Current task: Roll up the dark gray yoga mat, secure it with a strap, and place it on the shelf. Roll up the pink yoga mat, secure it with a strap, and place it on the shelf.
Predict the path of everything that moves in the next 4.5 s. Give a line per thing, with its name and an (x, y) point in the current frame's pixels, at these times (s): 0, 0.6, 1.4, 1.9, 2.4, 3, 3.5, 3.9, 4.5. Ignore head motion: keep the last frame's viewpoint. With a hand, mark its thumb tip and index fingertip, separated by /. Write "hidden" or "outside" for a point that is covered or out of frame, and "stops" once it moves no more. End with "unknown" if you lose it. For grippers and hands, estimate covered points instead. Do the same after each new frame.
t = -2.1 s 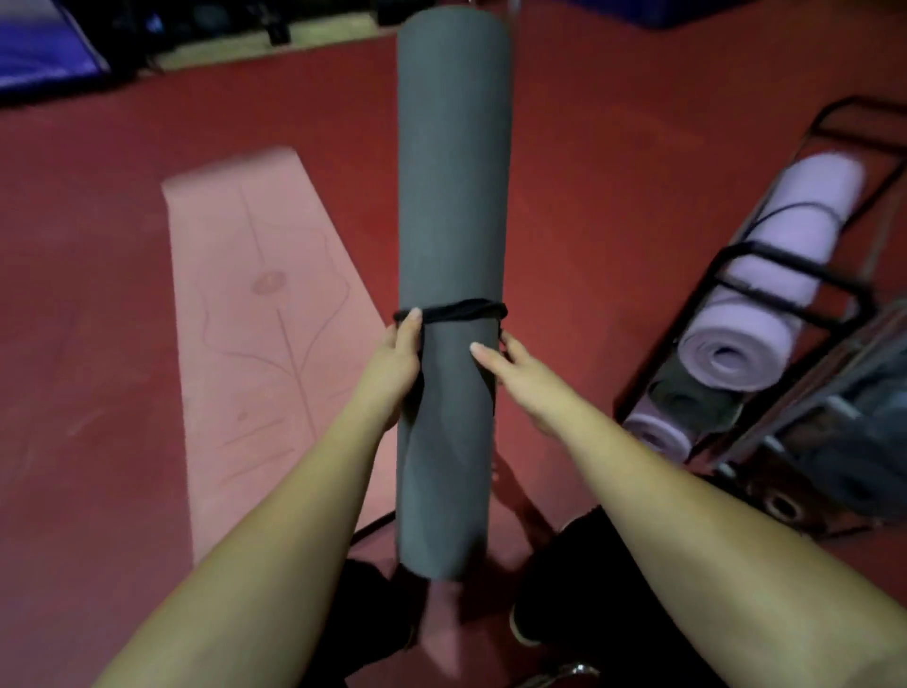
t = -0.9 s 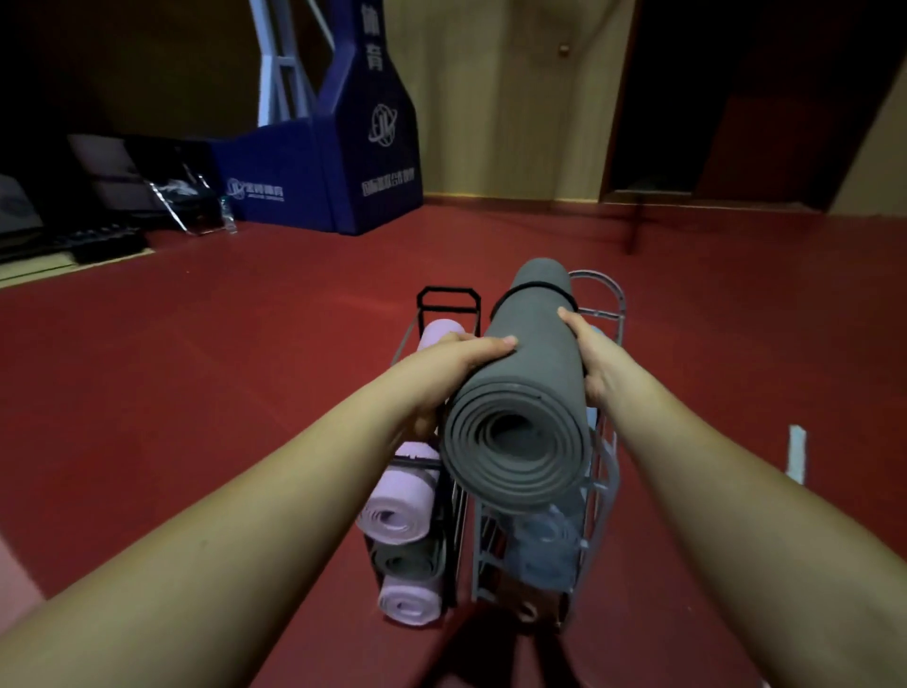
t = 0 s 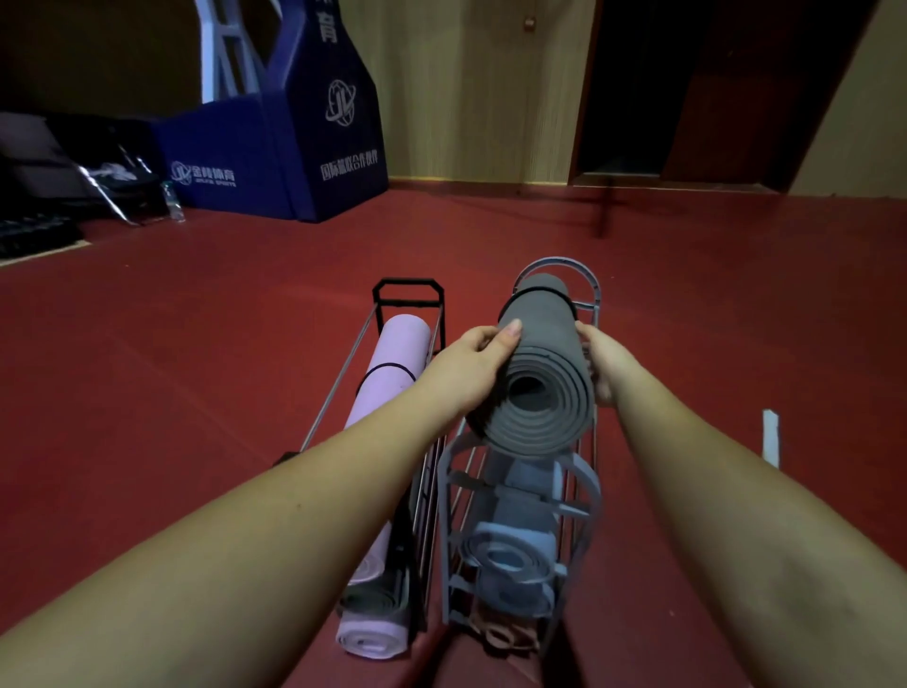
rolled dark gray yoga mat with black strap: (539, 363) (519, 374) hidden hidden hidden hidden hidden hidden hidden
left hand: (527, 314)/(513, 333) (478, 327)/(452, 360) outside outside outside unknown
right hand: (570, 323)/(565, 343) (541, 319)/(559, 341) outside outside outside outside outside outside outside

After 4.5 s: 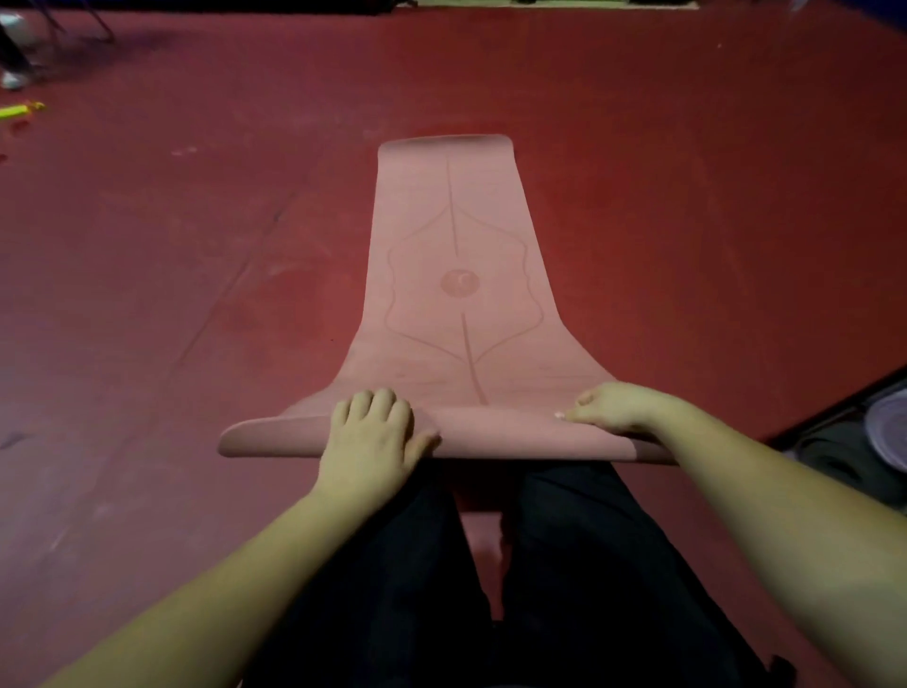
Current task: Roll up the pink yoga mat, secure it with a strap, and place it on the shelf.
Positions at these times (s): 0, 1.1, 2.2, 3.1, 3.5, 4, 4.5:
pink yoga mat: (461, 312) (472, 313) (473, 343) (466, 334) (460, 324) (455, 313) (463, 334)
left hand: (429, 433)/(393, 431) (411, 437)/(390, 420) (412, 428)/(401, 450) (408, 405)/(398, 430) (415, 441)/(390, 461) (411, 392)/(398, 414) (419, 415)/(397, 420)
right hand: (556, 413)/(586, 425) (544, 435)/(580, 405) (532, 439)/(569, 448) (538, 424)/(559, 436) (537, 409)/(555, 424) (552, 407)/(573, 429) (558, 414)/(580, 422)

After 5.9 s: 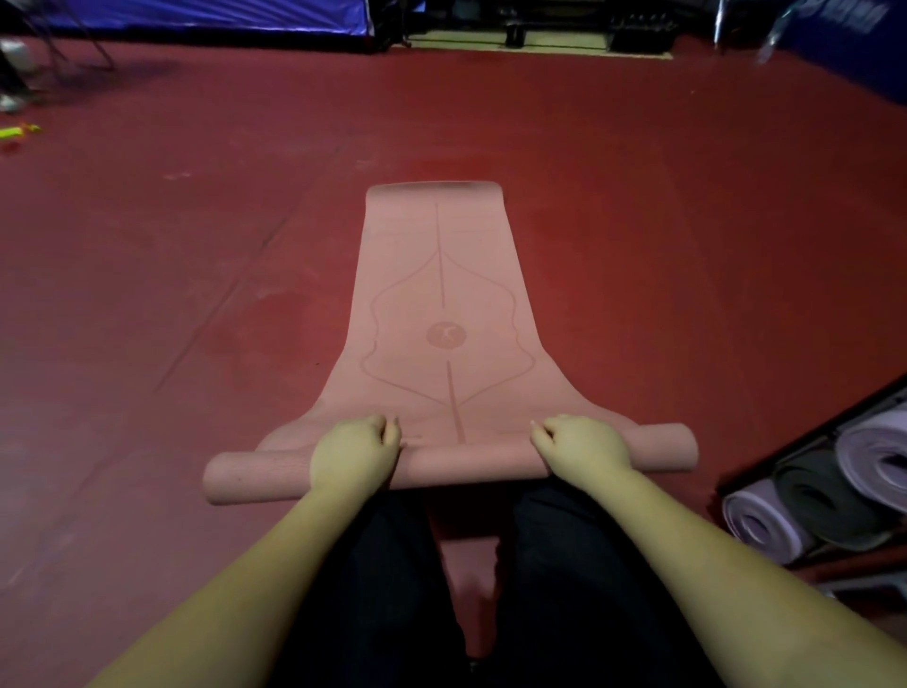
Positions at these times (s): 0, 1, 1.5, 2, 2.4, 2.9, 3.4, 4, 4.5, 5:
pink yoga mat: (448, 355) (445, 371) (451, 368) (446, 359) (445, 352) (441, 359) (448, 367) (444, 361) (439, 371) (450, 381)
left hand: (391, 419)/(379, 444) (401, 443)/(386, 460) (401, 431)/(386, 447) (405, 433)/(379, 466) (407, 402)/(386, 432) (392, 405)/(382, 413) (408, 426)/(386, 456) (417, 403)/(393, 430) (412, 410)/(393, 415) (429, 462)/(394, 480)
right hand: (533, 423)/(546, 440) (539, 430)/(557, 445) (524, 436)/(547, 456) (512, 417)/(530, 421) (517, 434)/(542, 453) (519, 400)/(540, 417) (517, 425)/(536, 426) (506, 428)/(537, 444) (502, 413)/(530, 423) (504, 424)/(520, 426)

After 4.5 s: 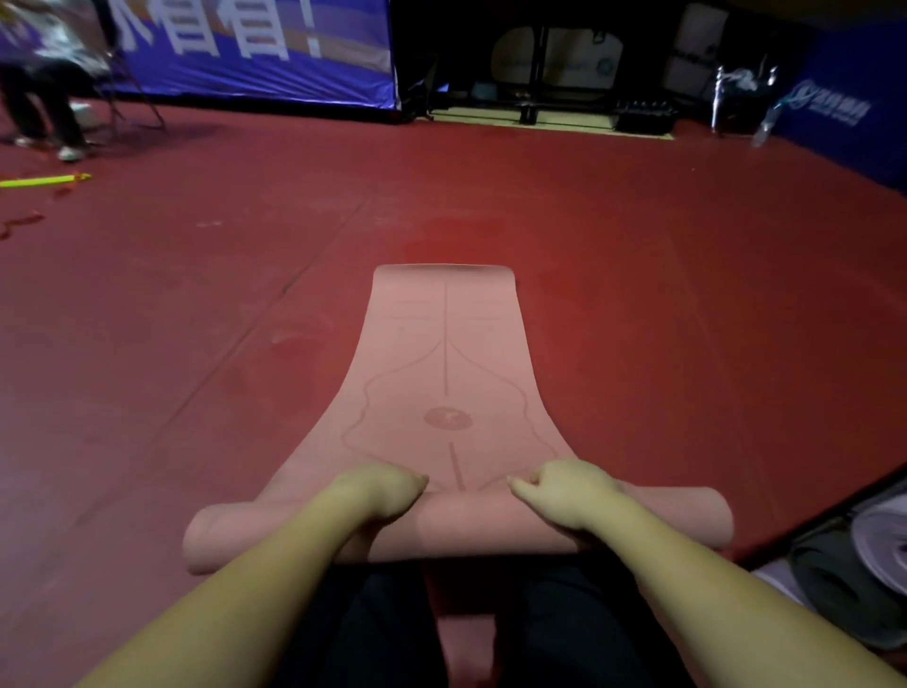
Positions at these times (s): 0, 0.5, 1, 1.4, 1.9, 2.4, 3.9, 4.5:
pink yoga mat: (448, 430) (459, 441) (457, 432) (451, 429) (446, 453) (444, 444) (449, 453) (447, 453)
left hand: (420, 468)/(400, 472) (434, 525)/(398, 542) (435, 467)/(404, 492) (436, 455)/(401, 462) (424, 481)/(402, 491) (427, 467)/(403, 486) (428, 476)/(405, 497) (421, 468)/(414, 477)
right hand: (510, 477)/(536, 488) (511, 488)/(527, 491) (513, 483)/(536, 506) (507, 468)/(534, 480) (507, 485)/(528, 489) (520, 450)/(529, 472) (512, 465)/(526, 482) (492, 468)/(525, 484)

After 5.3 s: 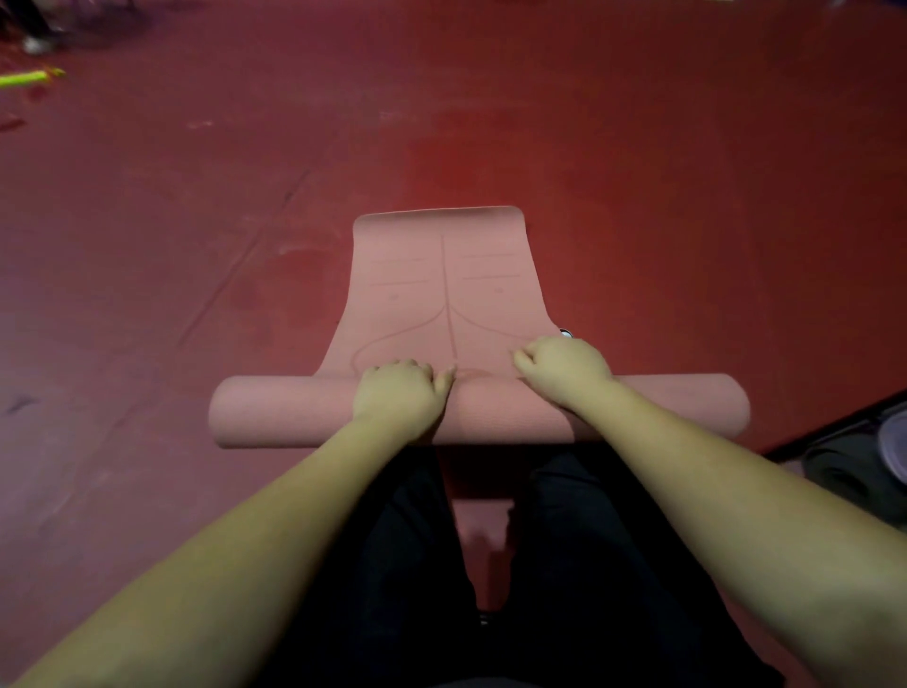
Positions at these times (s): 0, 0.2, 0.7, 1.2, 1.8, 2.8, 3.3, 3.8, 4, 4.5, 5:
pink yoga mat: (461, 355) (467, 350) (466, 370) (464, 377) (463, 364) (470, 391) (466, 385) (460, 372) (458, 369) (471, 415) (462, 396)
left hand: (448, 367)/(421, 382) (448, 352)/(423, 373) (454, 366)/(434, 371) (446, 389)/(417, 409) (436, 357)/(416, 368) (453, 368)/(428, 383) (443, 375)/(432, 381) (431, 343)/(416, 363) (433, 363)/(413, 383) (448, 373)/(417, 391) (432, 385)/(431, 396)
right hand: (517, 349)/(531, 371) (502, 377)/(534, 382) (506, 370)/(542, 391) (498, 374)/(520, 373) (505, 387)/(535, 390) (514, 373)/(525, 382) (486, 391)/(520, 394) (481, 365)/(517, 383) (479, 351)/(516, 376) (496, 391)/(512, 398) (487, 396)/(513, 399)

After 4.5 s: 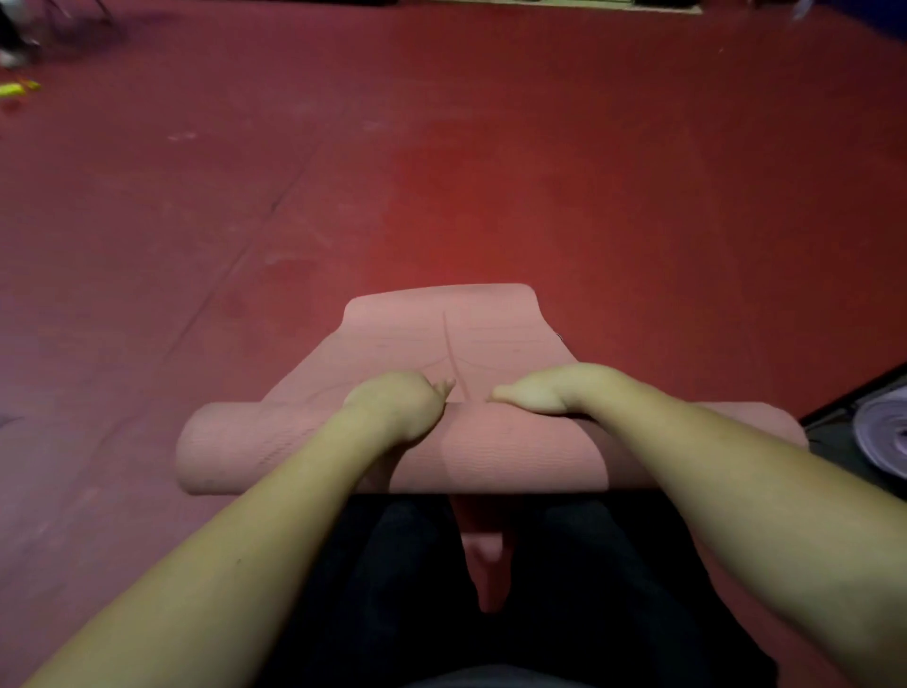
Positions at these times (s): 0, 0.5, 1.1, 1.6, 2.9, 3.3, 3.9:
pink yoga mat: (468, 414) (458, 396) (462, 377) (475, 405) (468, 379) (476, 395) (464, 403)
left hand: (445, 374)/(413, 393) (429, 387)/(428, 398) (434, 374)/(413, 383) (448, 369)/(424, 387) (436, 377)/(415, 384) (450, 357)/(427, 373) (453, 359)/(426, 368)
right hand: (491, 389)/(507, 397) (484, 395)/(508, 397) (476, 352)/(504, 367) (492, 375)/(500, 392) (483, 348)/(506, 367) (486, 351)/(513, 363) (486, 376)/(508, 385)

